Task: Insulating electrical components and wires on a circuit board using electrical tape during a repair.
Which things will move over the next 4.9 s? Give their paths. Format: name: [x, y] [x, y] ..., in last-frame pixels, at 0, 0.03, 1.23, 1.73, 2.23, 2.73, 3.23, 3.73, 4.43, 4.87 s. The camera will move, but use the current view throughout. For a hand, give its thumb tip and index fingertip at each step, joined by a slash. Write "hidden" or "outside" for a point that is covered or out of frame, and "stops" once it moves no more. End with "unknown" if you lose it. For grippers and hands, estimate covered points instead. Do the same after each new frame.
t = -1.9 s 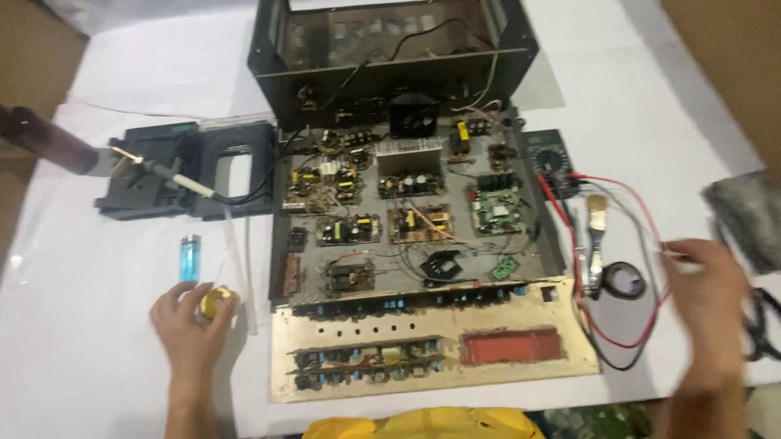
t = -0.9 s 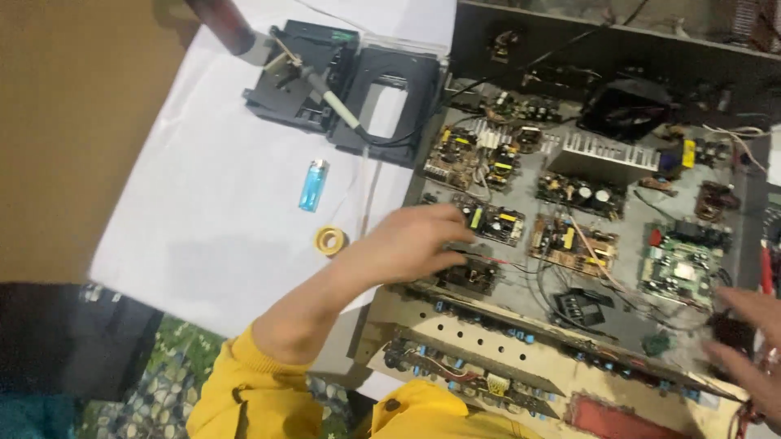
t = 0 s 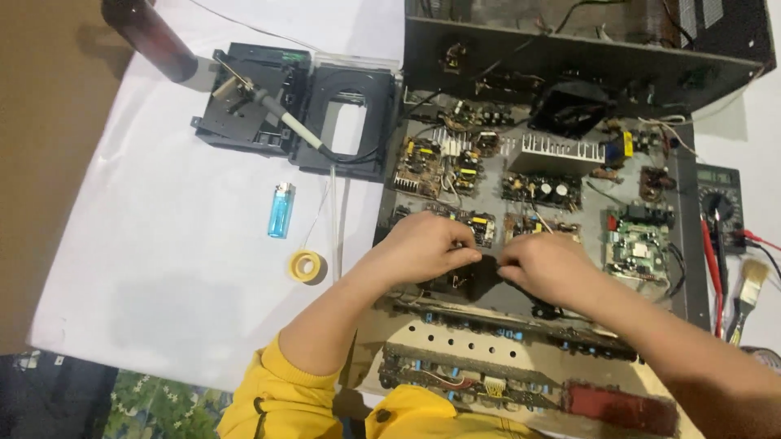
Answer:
thin black wires: [491, 256] [489, 257] [485, 249] [490, 257] [486, 237] [485, 242] [486, 248] stops
left hand: [474, 250]/[474, 252] [475, 248]/[475, 250] [485, 251]/[476, 258] [484, 259]/[483, 258] [478, 232]/[472, 242] [477, 245]/[472, 253] [478, 246]/[475, 250] [479, 245]/[477, 245] [484, 243]/[474, 251] [485, 250]/[485, 246]
right hand: [501, 275]/[503, 271] [504, 273]/[505, 270] [495, 261]/[492, 247] [494, 260]/[488, 257] [506, 261]/[498, 236] [502, 263]/[491, 235] [500, 258]/[496, 251] [499, 250]/[493, 247] [492, 248]/[487, 246] [493, 247]/[491, 250]

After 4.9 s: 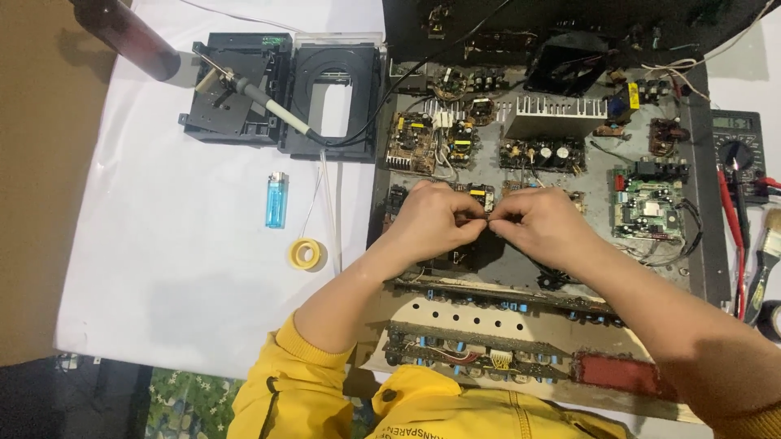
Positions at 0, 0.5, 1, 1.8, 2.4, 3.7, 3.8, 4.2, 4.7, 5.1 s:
black electrical tape roll: [771, 320] [771, 320] [771, 320] [754, 241] [491, 157] [482, 167] [480, 171] [499, 191] [494, 172] [481, 172]
thin black wires: [488, 221] [496, 224] [496, 229] [499, 224] [489, 196] [486, 202] [485, 204] [497, 219] [497, 219] [494, 213]
left hand: [482, 222]/[482, 218] [477, 224]/[472, 227] [473, 223]/[470, 229] [481, 222]/[474, 228] [482, 200]/[482, 202] [476, 197]/[469, 206] [477, 201]/[469, 208] [480, 218]/[479, 224] [484, 228]/[485, 227] [486, 218]/[484, 218]
right hand: [492, 218]/[490, 221] [527, 237]/[519, 200] outside [724, 266]/[759, 249] [491, 182]/[500, 168] [490, 174]/[487, 160] [492, 172]/[486, 155] [513, 194]/[496, 174] [497, 192]/[512, 160] [495, 188]/[500, 171]

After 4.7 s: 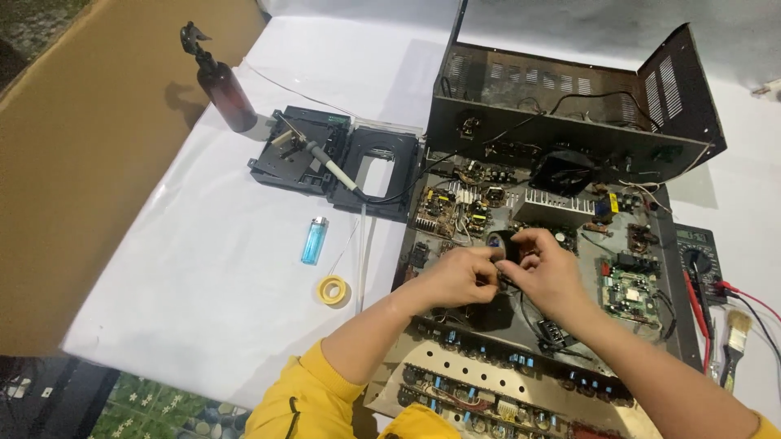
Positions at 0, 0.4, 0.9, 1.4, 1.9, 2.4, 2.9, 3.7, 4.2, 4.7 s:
right hand: [504, 263]/[517, 239] [503, 258]/[509, 244] [505, 258]/[508, 244] [503, 258]/[508, 250] [509, 259]/[513, 247] [505, 259]/[509, 257] [512, 257]/[513, 249] [520, 255]/[521, 250] [516, 260]/[519, 246] [513, 260]/[519, 246]

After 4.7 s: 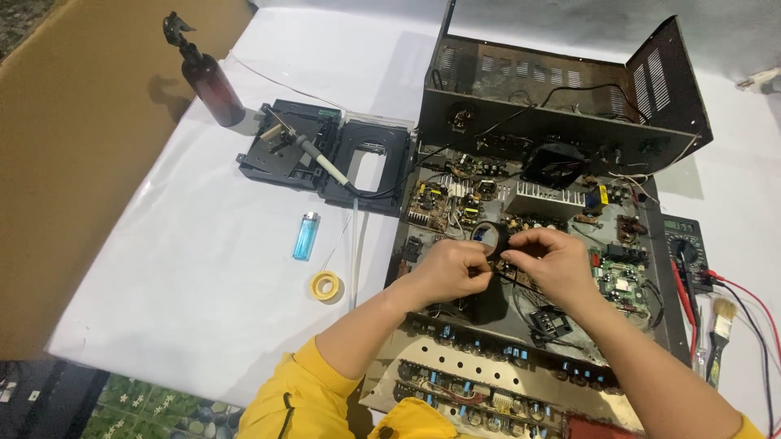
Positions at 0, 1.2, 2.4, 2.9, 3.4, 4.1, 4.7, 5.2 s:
right hand: [506, 254]/[512, 240] [510, 244]/[513, 242] [506, 243]/[508, 241] [507, 242]/[509, 245] [506, 242]/[505, 237] [501, 261]/[506, 259] [497, 264]/[504, 265] [497, 267]/[502, 266]

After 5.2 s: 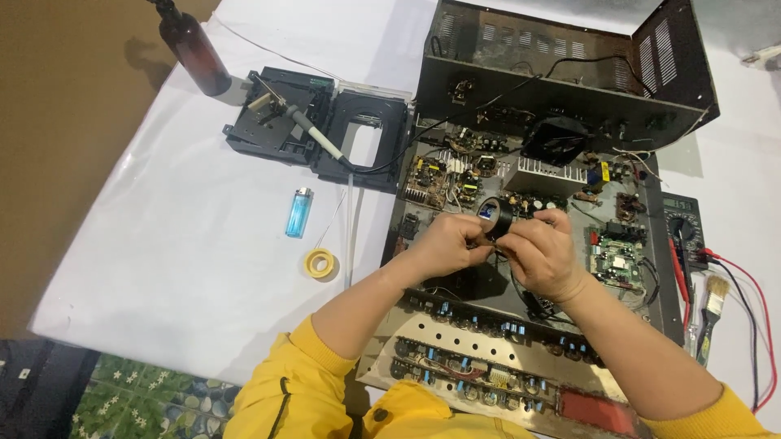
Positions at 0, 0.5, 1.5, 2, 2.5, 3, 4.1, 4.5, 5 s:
black electrical tape roll: [494, 217] [490, 207] [489, 212] [480, 204] [485, 210] [536, 198] [562, 218] [509, 256] [565, 267]
thin black wires: [497, 246] [498, 242] [497, 243] [492, 233] [497, 244] [496, 248] [491, 248] [486, 246] [478, 250]
left hand: [492, 248]/[484, 249] [490, 242]/[485, 243] [490, 243]/[486, 243] [485, 232]/[485, 235] [491, 238]/[491, 242] [486, 245]/[482, 250] [479, 246]/[478, 251] [474, 241]/[476, 246] [462, 255]/[461, 248]
right hand: [499, 244]/[503, 243] [501, 235]/[506, 226] [498, 229]/[499, 233] [501, 232]/[504, 230] [497, 223]/[500, 216] [540, 214]/[547, 210] [554, 241]/[563, 227] [519, 271]/[513, 265] [585, 282]/[584, 272]

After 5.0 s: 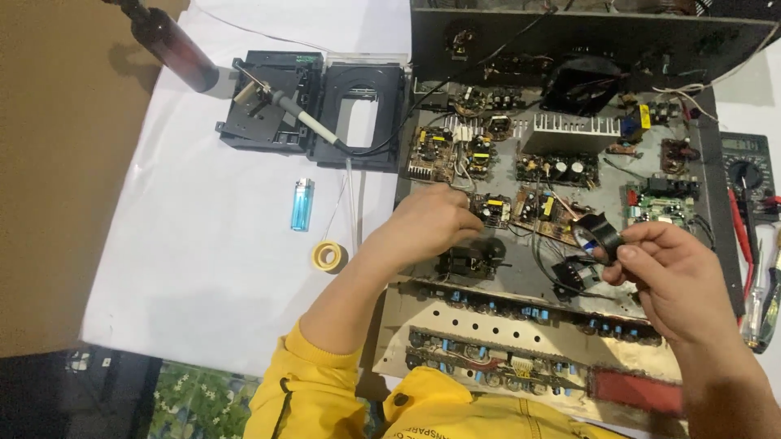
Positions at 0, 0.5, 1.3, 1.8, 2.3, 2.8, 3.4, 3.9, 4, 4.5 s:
black electrical tape roll: [597, 238] [617, 264] [602, 265] [600, 265] [597, 264] [567, 256] [570, 259] [541, 256] [527, 261] [513, 249]
thin black wires: [494, 228] [499, 239] [519, 229] [504, 231] [505, 235] [498, 228] [506, 230] [503, 230] [502, 229] [499, 225]
left hand: [476, 236]/[476, 227] [486, 236]/[480, 235] [505, 234]/[480, 248] [492, 221]/[467, 243] [484, 222]/[467, 240] [490, 227]/[479, 234] [494, 223]/[478, 239] [495, 228]/[488, 234] [493, 226]/[487, 231] [491, 223]/[482, 232]
right hand: [622, 253]/[621, 242] [640, 285]/[645, 265] [626, 286]/[627, 261] [620, 283]/[622, 265] [612, 290]/[618, 266] [574, 283]/[577, 245] [579, 285]/[582, 252] [551, 274]/[552, 241] [537, 267]/[538, 236] [521, 253]/[521, 229]

